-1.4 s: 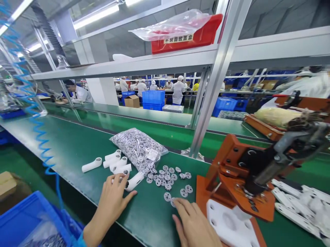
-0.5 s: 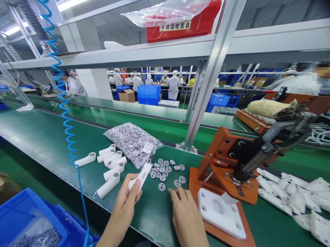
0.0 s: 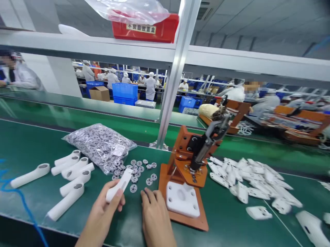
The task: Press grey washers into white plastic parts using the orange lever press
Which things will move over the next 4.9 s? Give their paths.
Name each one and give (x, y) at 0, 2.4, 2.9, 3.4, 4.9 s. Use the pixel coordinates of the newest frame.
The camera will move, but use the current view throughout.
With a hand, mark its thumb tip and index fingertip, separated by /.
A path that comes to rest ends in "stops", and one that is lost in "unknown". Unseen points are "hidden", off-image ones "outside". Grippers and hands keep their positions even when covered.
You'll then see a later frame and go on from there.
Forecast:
white plastic handle shell: (119, 185) hidden hidden (161, 210) (185, 200)
right hand: (151, 206)/(142, 190) (191, 198)/(186, 191) (187, 192)/(184, 190) (192, 192)/(184, 194) (273, 106)/(241, 106)

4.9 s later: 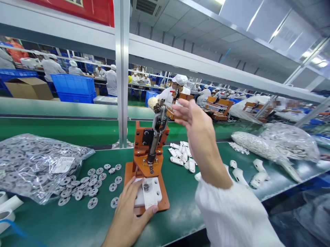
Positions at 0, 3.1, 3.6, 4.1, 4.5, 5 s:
white plastic handle shell: (150, 193) hidden hidden hidden outside outside
flat white plastic cover: (198, 176) (197, 188) (194, 230) outside outside outside
right hand: (192, 99)/(176, 100) (210, 189)/(202, 185) (192, 226)/(183, 209) outside outside outside

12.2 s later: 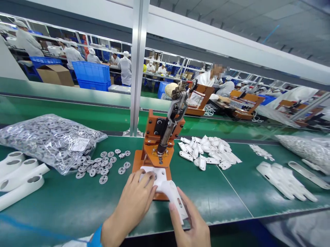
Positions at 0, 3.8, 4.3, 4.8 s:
white plastic handle shell: (174, 199) (159, 176) (176, 176) (195, 176)
white plastic handle shell: (21, 192) (21, 192) (25, 192) (38, 200)
left hand: (153, 184)/(156, 176) (148, 185)/(157, 173) (22, 196)/(12, 186) (27, 207)/(33, 197)
right hand: (174, 202)/(176, 188) (159, 203)/(147, 198) unknown

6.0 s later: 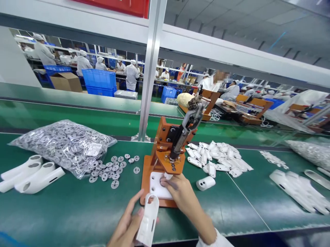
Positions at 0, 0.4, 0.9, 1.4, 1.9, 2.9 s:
white plastic handle shell: (148, 220) (169, 196) (189, 207) (187, 201) (180, 193) (168, 188)
left hand: (140, 204)/(141, 191) (163, 185)/(159, 178) (166, 188)/(168, 184) (166, 197)/(167, 182) (163, 197)/(167, 182) (171, 200)/(162, 174)
right hand: (165, 178)/(163, 183) (171, 193)/(166, 184) (191, 199)/(187, 191) (188, 194)/(184, 185) (182, 188)/(178, 181) (181, 79)/(178, 92)

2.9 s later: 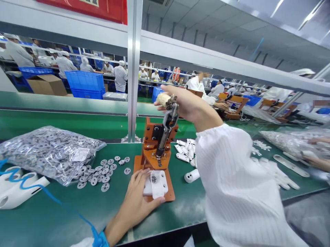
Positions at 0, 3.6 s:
white plastic handle shell: (157, 184) (193, 185)
orange press's lever with padded handle: (171, 106) (176, 112)
right hand: (161, 82)/(160, 93) (125, 182)/(123, 181)

